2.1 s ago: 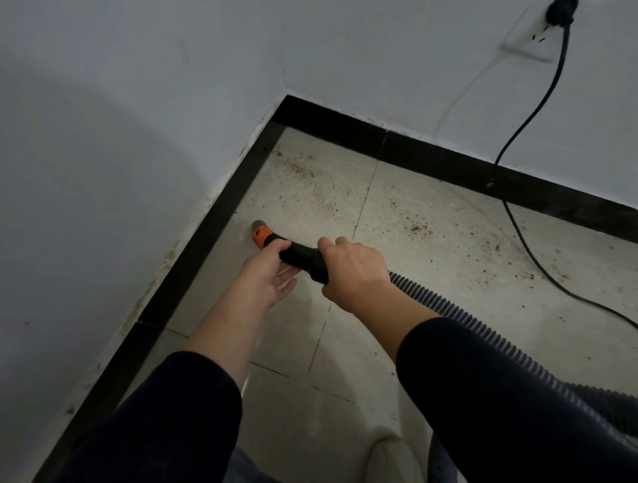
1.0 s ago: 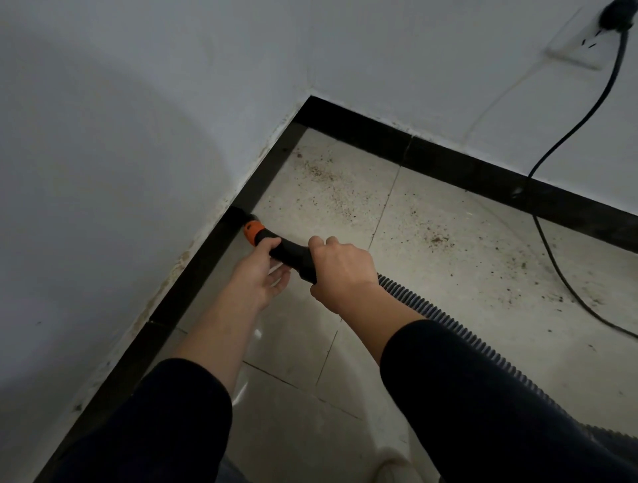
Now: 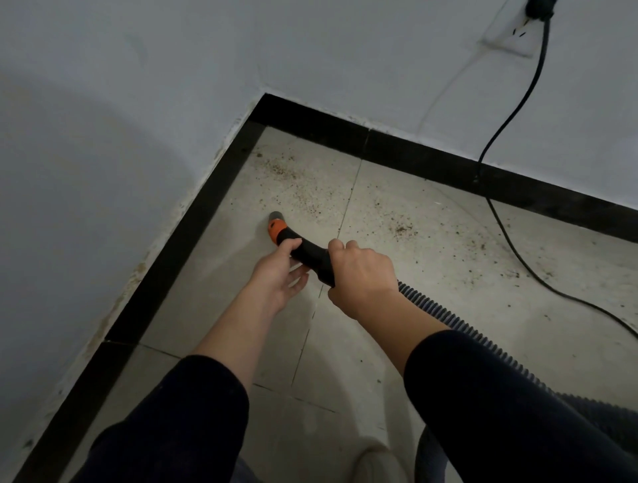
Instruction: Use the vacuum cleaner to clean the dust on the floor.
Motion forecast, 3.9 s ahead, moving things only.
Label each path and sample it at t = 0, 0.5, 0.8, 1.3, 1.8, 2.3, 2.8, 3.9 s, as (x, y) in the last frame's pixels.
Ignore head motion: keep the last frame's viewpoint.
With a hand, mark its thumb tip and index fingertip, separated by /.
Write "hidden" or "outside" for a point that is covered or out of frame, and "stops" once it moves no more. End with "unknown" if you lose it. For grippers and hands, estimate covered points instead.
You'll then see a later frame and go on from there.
black vacuum hose handle with orange nozzle: (311, 255) (340, 258) (363, 265) (380, 272) (401, 283) (398, 276) (352, 256) (286, 224)
left hand: (302, 242)/(303, 248) (332, 246)/(333, 253) (355, 252)/(354, 259) (373, 257)/(370, 266) (391, 269)/(390, 277) (389, 264)/(391, 272) (344, 242)/(344, 249) (273, 217)/(276, 225)
right hand: (336, 275)/(336, 247) (365, 283)/(367, 254) (385, 291)/(390, 263) (404, 299)/(410, 270) (427, 302)/(432, 280) (425, 297)/(428, 272) (376, 277)/(380, 251) (314, 234)/(309, 213)

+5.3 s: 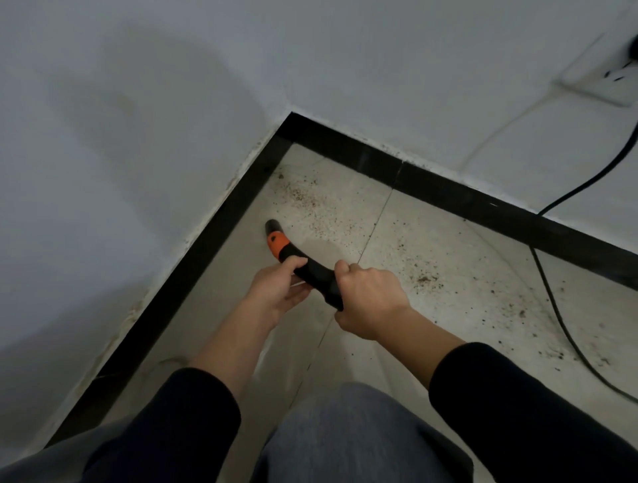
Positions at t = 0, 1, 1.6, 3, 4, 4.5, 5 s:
black vacuum hose handle with orange nozzle: (312, 272) (352, 285) (395, 303) (385, 285) (341, 259) (320, 246) (294, 234)
left hand: (306, 260)/(306, 266) (342, 269)/(347, 279) (385, 286)/(388, 298) (374, 267)/(375, 278) (333, 243)/(337, 251) (308, 229)/(316, 239) (284, 218)/(292, 229)
right hand: (336, 298)/(341, 273) (382, 317)/(385, 290) (426, 334)/(430, 308) (407, 321)/(414, 293) (357, 292)/(365, 275) (332, 274)/(343, 258) (305, 260)/(316, 244)

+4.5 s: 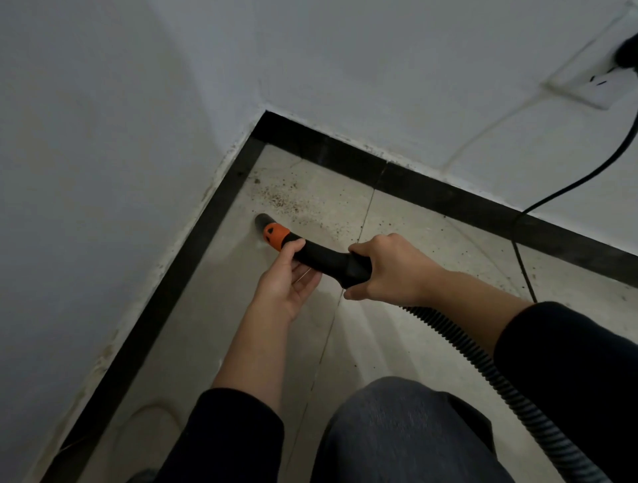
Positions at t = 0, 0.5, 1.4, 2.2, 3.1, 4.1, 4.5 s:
black vacuum hose handle with orange nozzle: (321, 259) (291, 249) (328, 260) (389, 282) (417, 295) (375, 262) (348, 253)
left hand: (306, 241)/(311, 251) (277, 231)/(285, 241) (316, 241)/(320, 250) (377, 266)/(375, 276) (407, 278)/(405, 289) (362, 244)/(362, 256) (335, 236)/(337, 246)
right hand: (341, 290)/(349, 271) (309, 278)/(318, 258) (347, 293)/(356, 277) (412, 318)/(418, 299) (445, 334)/(447, 312) (395, 294)/(401, 276) (367, 286)/(376, 269)

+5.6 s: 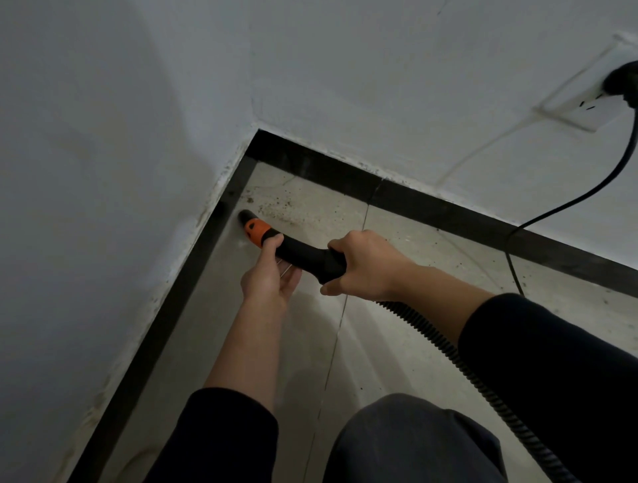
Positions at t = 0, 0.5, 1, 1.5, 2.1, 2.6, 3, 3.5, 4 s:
black vacuum hose handle with orange nozzle: (298, 254) (291, 247) (318, 254) (346, 263) (377, 278) (408, 292) (401, 279) (394, 270) (361, 269)
left hand: (284, 237)/(286, 250) (277, 230)/(279, 242) (303, 236)/(304, 248) (333, 247)/(331, 256) (365, 261)/(362, 272) (396, 273)/(391, 283) (392, 262)/(388, 273) (385, 254)/(381, 260) (352, 251)/(348, 258)
right hand: (318, 286)/(328, 267) (307, 278)/(318, 258) (335, 286)/(346, 268) (362, 298)/(372, 280) (396, 314)/(407, 298) (429, 330)/(439, 312) (421, 315)/(431, 300) (412, 306)/(419, 289) (375, 306)/(384, 291)

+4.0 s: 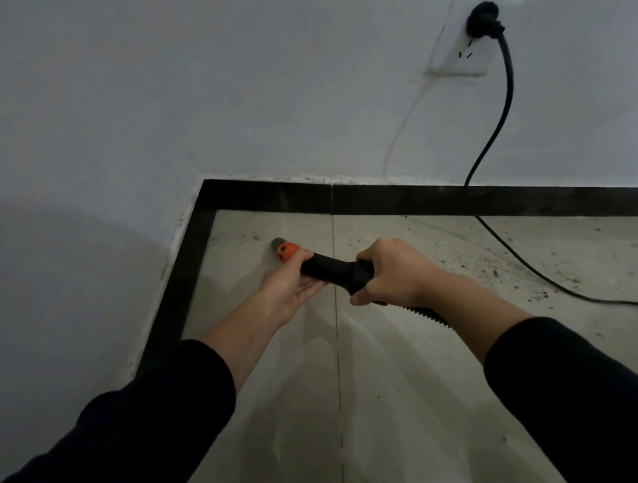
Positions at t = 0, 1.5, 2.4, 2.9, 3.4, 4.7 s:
black vacuum hose handle with orange nozzle: (327, 268) (252, 272) (269, 265) (295, 266) (323, 268) (354, 258)
left hand: (315, 254)/(314, 262) (240, 255)/(242, 264) (258, 247)/(258, 257) (282, 247)/(280, 257) (311, 250)/(310, 260) (338, 236)/(335, 250)
right hand: (349, 298)/(355, 280) (267, 303)/(282, 267) (279, 296)/(296, 262) (307, 297)/(323, 263) (335, 302)/(352, 267) (370, 288)/(385, 258)

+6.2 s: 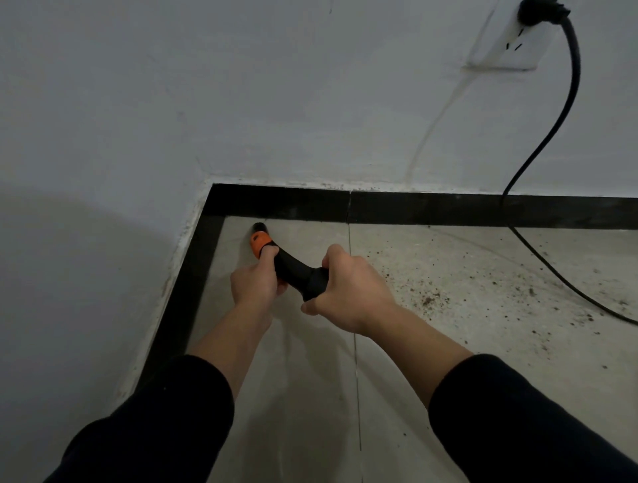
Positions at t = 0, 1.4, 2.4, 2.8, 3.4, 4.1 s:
black vacuum hose handle with orange nozzle: (290, 270) (265, 267) (305, 265) (330, 267) (368, 272) (363, 276)
left hand: (275, 248)/(277, 261) (247, 245)/(250, 261) (291, 245)/(291, 256) (313, 247)/(313, 256) (348, 249)/(345, 260) (343, 251)/(338, 265)
right hand: (306, 301)/(322, 268) (277, 295)/(292, 265) (316, 297)/(336, 268) (343, 300)/(363, 271) (384, 304)/(402, 275) (379, 310)/(398, 278)

